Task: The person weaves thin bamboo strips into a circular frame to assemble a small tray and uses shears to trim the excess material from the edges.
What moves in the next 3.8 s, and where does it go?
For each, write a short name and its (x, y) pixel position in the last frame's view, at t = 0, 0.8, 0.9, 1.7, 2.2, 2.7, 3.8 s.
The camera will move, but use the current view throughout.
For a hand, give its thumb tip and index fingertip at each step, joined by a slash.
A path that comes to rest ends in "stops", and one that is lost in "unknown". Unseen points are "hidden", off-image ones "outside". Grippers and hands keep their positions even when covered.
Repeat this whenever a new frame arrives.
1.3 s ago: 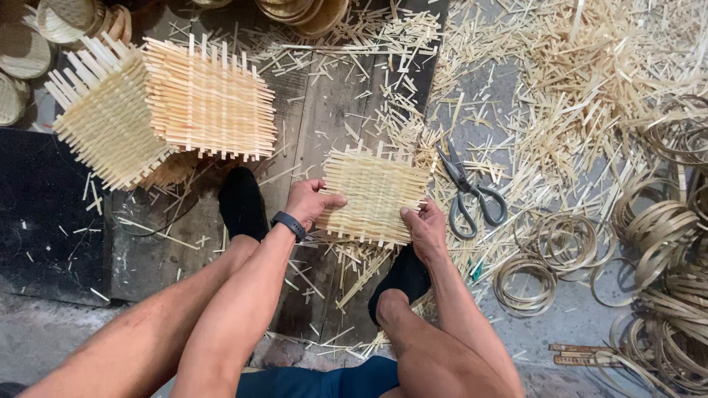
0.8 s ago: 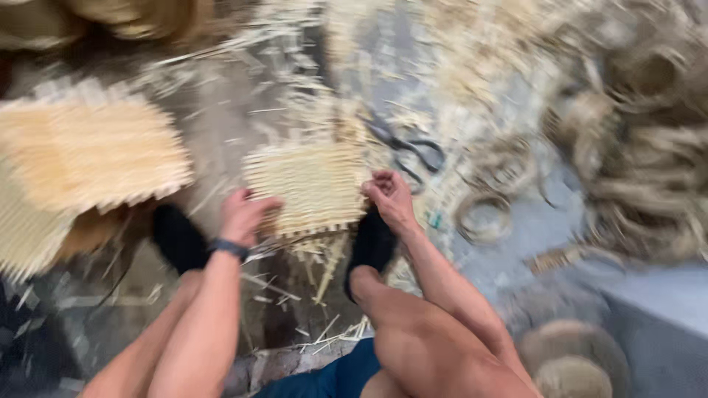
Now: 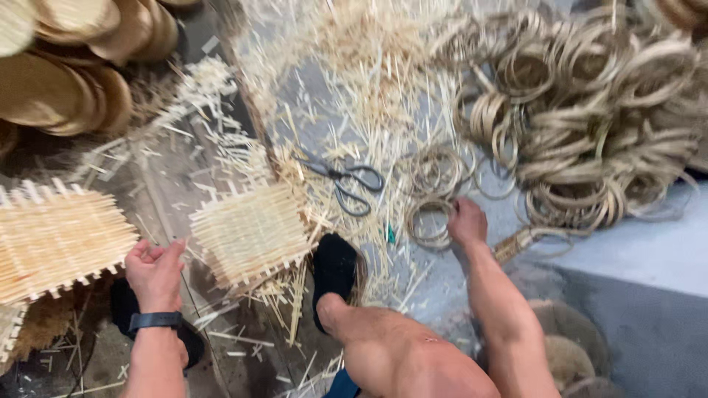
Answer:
thin bamboo ring: (434, 222) (289, 210) (278, 222) (274, 278) (234, 228) (234, 222) (267, 216)
left hand: (179, 243)/(146, 241) (277, 210)/(301, 203) (263, 219)/(284, 220) (175, 199)/(221, 244) (191, 205)/(201, 218) (192, 202)/(199, 212) (242, 227)/(235, 226)
right hand: (453, 209)/(456, 205) (294, 226)/(289, 209) (277, 231)/(275, 218) (227, 245)/(222, 239) (252, 178)/(263, 199) (253, 195)/(261, 207) (289, 204)/(292, 195)

